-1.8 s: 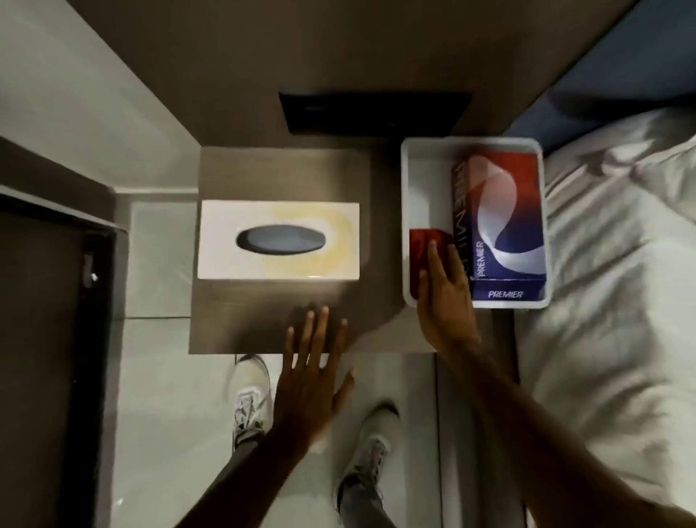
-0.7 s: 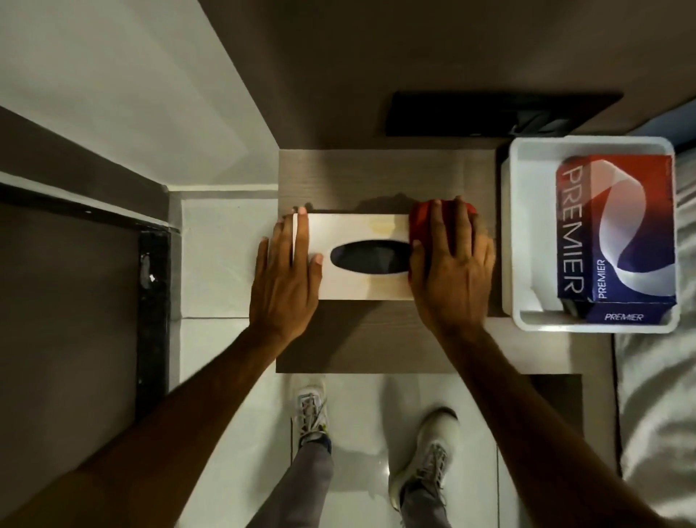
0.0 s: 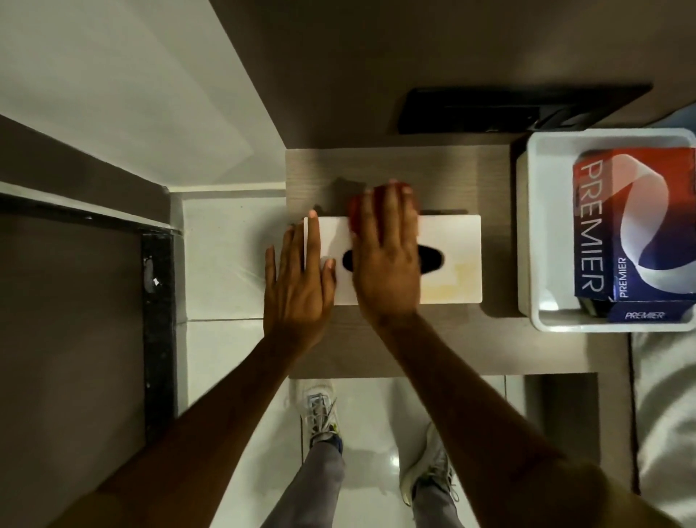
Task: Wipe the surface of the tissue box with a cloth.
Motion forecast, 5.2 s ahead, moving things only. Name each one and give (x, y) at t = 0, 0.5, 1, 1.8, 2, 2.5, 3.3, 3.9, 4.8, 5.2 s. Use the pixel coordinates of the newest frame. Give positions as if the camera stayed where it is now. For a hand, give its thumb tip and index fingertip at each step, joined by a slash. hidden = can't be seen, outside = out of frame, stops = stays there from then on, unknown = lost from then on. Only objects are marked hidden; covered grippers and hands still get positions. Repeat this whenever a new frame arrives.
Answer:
red cloth: (378, 207) (410, 271) (386, 269) (402, 217) (425, 217) (390, 267) (384, 224) (468, 265) (412, 276) (517, 353)
left hand: (329, 260)/(308, 221) (331, 260)/(308, 221) (331, 261)/(307, 221) (324, 262)/(305, 218) (326, 262)/(307, 217) (328, 261)/(311, 218) (328, 262)/(307, 221) (329, 260)/(308, 221) (330, 260)/(308, 219) (429, 357)/(424, 306)
right hand: (358, 243)/(375, 192) (398, 306)/(409, 255) (381, 311)/(381, 257) (378, 254)/(399, 200) (414, 263)/(425, 200) (391, 316)/(391, 257) (372, 270)/(382, 212) (432, 302)/(472, 255) (408, 333)/(413, 272) (537, 378)/(539, 331)

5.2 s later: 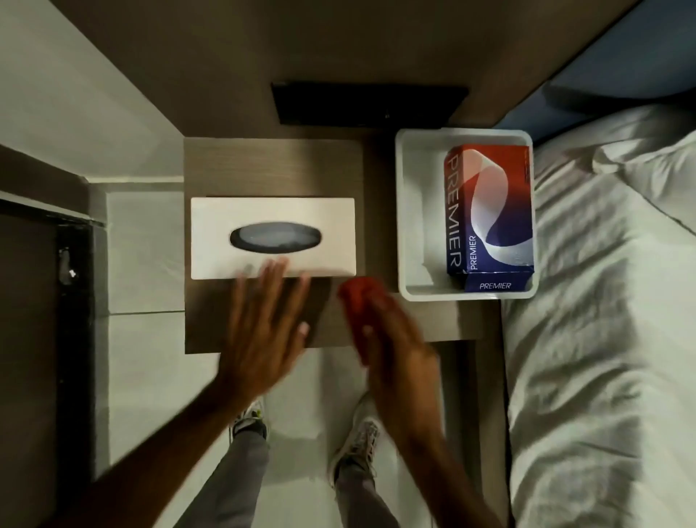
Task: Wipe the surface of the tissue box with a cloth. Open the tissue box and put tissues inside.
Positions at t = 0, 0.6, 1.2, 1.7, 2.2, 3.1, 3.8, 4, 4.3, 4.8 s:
red cloth: (361, 310) (426, 253) stops
white tissue box cover with oval slot: (274, 237) (274, 237) (282, 237) (283, 240) (283, 248) (279, 316) stops
red and blue Premier tissue carton: (492, 216) (492, 216) (492, 216) (492, 216) (492, 216) (492, 213) (497, 202) (499, 200) (511, 211) (521, 211)
left hand: (303, 323)/(296, 276) (340, 332)/(326, 296) (244, 236)/(195, 239) (239, 233)/(206, 234) (231, 246)/(197, 241) (240, 309)/(209, 287) (518, 293)/(482, 233) (533, 247)/(492, 198) (530, 221)/(519, 187) (507, 234)/(542, 171)
right hand: (372, 328)/(375, 289) (416, 270)/(421, 258) (315, 233)/(360, 228) (313, 232)/(355, 230) (314, 244)/(356, 231) (444, 269)/(477, 251) (546, 247)/(540, 226) (572, 217)/(585, 190) (591, 204)/(594, 174) (628, 226)/(638, 205)

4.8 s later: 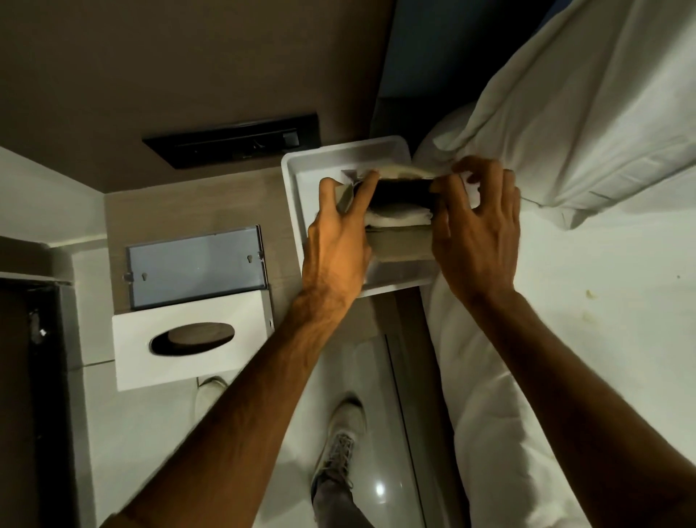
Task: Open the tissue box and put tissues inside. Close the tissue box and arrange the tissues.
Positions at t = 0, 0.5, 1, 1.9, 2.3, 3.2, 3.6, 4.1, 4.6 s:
white tissue box cover with oval slot: (193, 339) (193, 339) (193, 339) (193, 339) (193, 339) (165, 285) (189, 264) stops
red and blue Premier tissue carton: (396, 207) (397, 200) (385, 202) (381, 209) stops
stack of white tissues: (398, 217) (376, 221) (391, 240) (129, 274) (149, 265) (86, 263) (86, 263) (86, 263) (107, 266)
left hand: (354, 230)/(362, 170) (364, 227)/(364, 172) (359, 247)/(339, 201) (80, 260)/(129, 259) (138, 267)/(137, 264) (114, 289)/(83, 273) (143, 265)/(112, 257) (147, 264)/(116, 257) (130, 273)/(117, 273)
right hand: (442, 205)/(446, 185) (378, 231)/(375, 197) (426, 265)/(415, 237) (210, 260)/(209, 246) (222, 256)/(237, 247) (181, 283)/(238, 257) (214, 253)/(253, 236) (211, 251)/(256, 232) (186, 272)/(186, 255)

